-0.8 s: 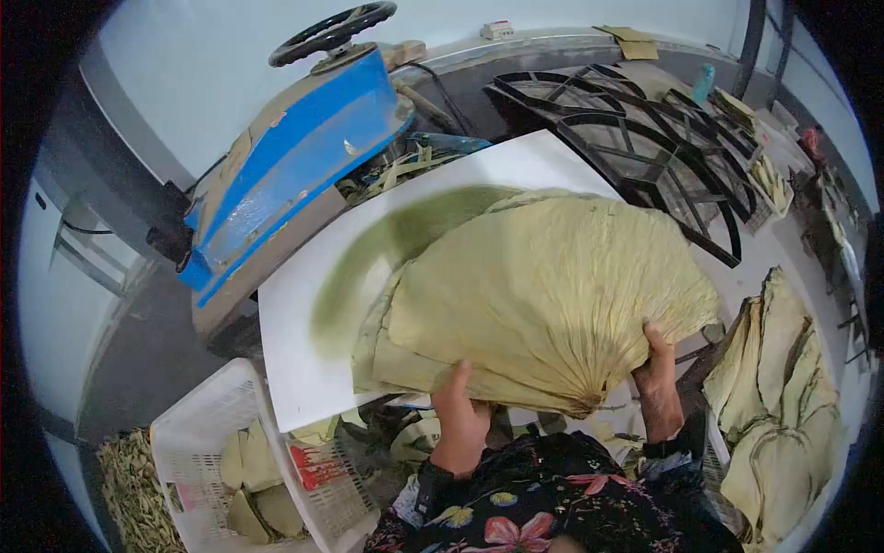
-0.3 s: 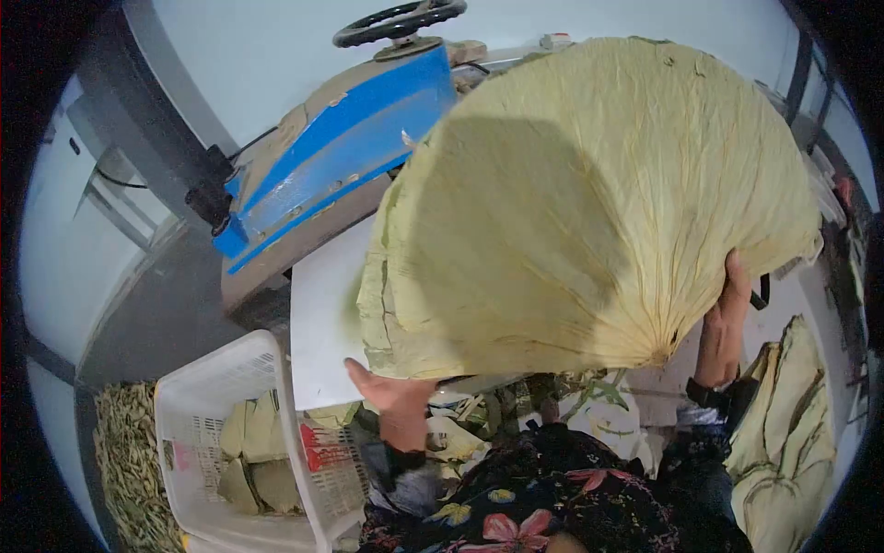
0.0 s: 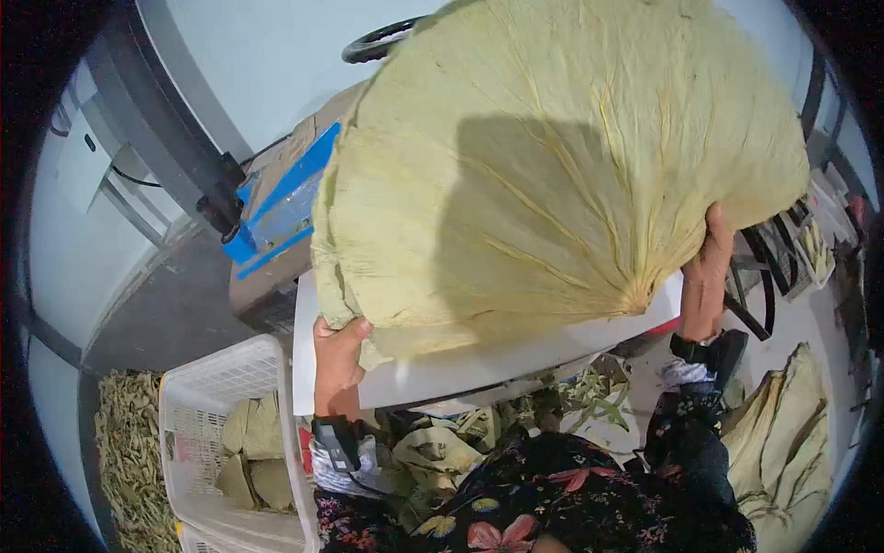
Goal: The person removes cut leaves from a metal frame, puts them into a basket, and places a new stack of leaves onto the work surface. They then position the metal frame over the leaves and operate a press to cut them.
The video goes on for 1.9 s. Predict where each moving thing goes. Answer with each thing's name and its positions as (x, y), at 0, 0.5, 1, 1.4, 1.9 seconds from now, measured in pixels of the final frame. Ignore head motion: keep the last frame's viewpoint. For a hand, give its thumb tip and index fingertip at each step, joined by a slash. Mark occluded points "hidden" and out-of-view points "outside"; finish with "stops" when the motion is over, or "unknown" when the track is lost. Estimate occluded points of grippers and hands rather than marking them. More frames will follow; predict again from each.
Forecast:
stack of dried lotus leaves: (552, 173) (545, 202) (542, 178) (538, 197) (522, 222)
left hand: (373, 323)/(359, 289) (407, 324)/(386, 306) (397, 318)/(375, 295) (407, 323)/(383, 304) (376, 324)/(358, 301)
right hand: (714, 210)/(705, 183) (667, 212)/(659, 192) (666, 227)/(657, 204) (655, 222)/(639, 202) (655, 230)/(643, 213)

